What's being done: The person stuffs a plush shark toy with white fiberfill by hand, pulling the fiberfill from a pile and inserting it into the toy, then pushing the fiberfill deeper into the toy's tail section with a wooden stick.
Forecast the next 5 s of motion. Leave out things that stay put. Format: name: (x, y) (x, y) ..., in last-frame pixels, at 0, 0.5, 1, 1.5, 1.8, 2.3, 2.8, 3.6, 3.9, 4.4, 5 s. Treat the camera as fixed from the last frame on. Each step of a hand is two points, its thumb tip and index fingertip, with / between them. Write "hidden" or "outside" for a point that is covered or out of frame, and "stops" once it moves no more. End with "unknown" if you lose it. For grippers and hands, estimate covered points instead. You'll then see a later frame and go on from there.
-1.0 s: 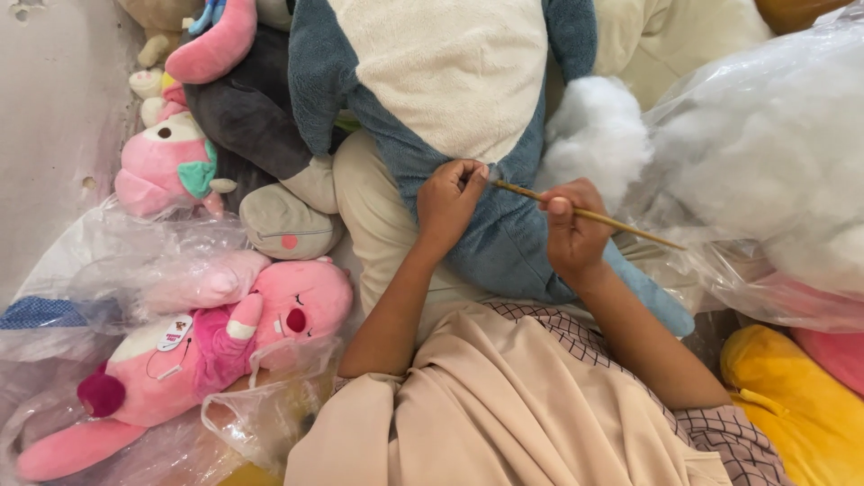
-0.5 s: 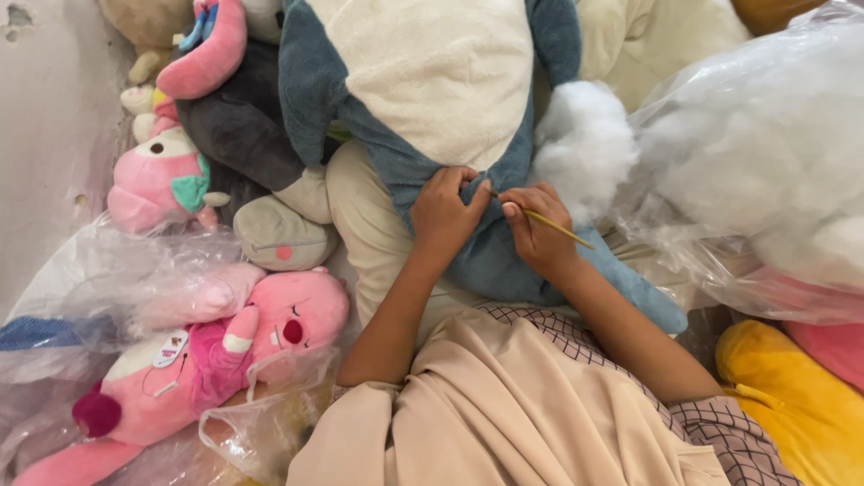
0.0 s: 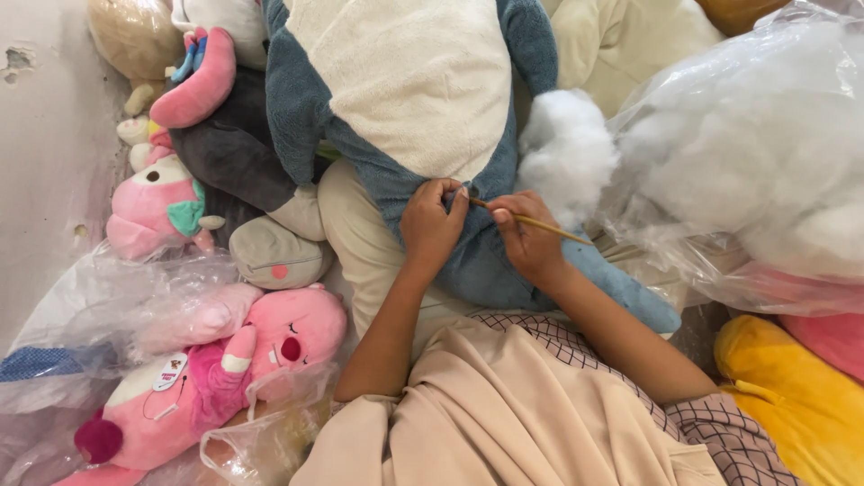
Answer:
wooden stick: (520, 217) (516, 212) (500, 225) (621, 159) (601, 171) (589, 183) (598, 182) (670, 185) (588, 184) (474, 189) (604, 184)
left hand: (462, 192)/(458, 192) (459, 189)/(458, 185) (455, 188)/(461, 183) (468, 187)/(466, 180) (552, 203)/(572, 159) (565, 192)/(561, 188) (573, 199)/(575, 189) (568, 216)/(571, 184) (472, 189)/(451, 187) (457, 181)/(456, 187) (456, 179)/(457, 187)
right hand: (497, 208)/(489, 205) (498, 206)/(491, 202) (476, 215)/(470, 204) (595, 171)/(602, 160) (581, 177)/(588, 173) (569, 195)/(578, 184) (576, 194)/(579, 194) (621, 188)/(624, 185) (548, 196)/(548, 181) (474, 201)/(467, 162) (560, 168)/(541, 180)

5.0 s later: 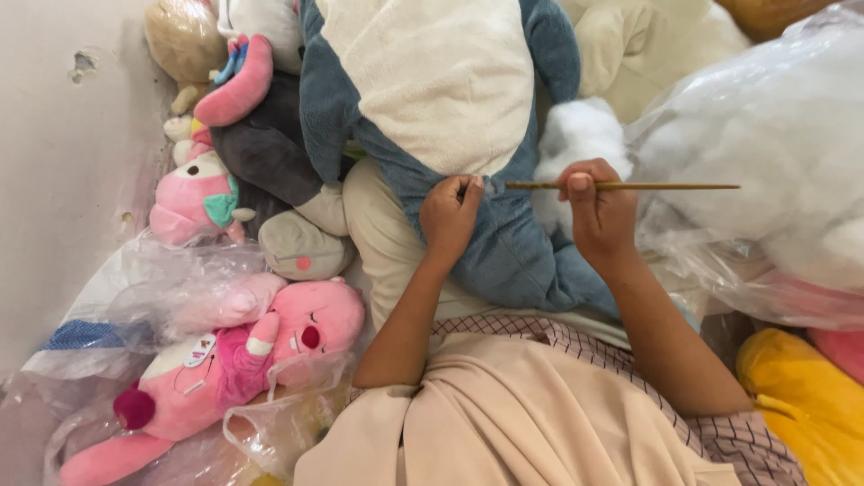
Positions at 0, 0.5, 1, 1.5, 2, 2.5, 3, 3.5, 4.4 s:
wooden stick: (621, 186) (556, 197) (523, 211) (670, 162) (621, 172) (663, 183) (611, 172) (491, 185) (580, 191)
left hand: (476, 180)/(477, 187) (479, 181)/(478, 185) (485, 180)/(482, 188) (533, 178)/(526, 157) (600, 187)/(610, 157) (590, 185)/(589, 184) (499, 178)/(478, 164) (478, 185)/(475, 191) (474, 184)/(475, 192)
right hand: (578, 169)/(559, 182) (530, 187)/(523, 190) (496, 204)/(496, 201) (649, 176)/(641, 166) (599, 180)/(604, 177) (627, 182)/(626, 183) (574, 191)/(570, 170) (488, 192)/(487, 171) (537, 184)/(525, 183)

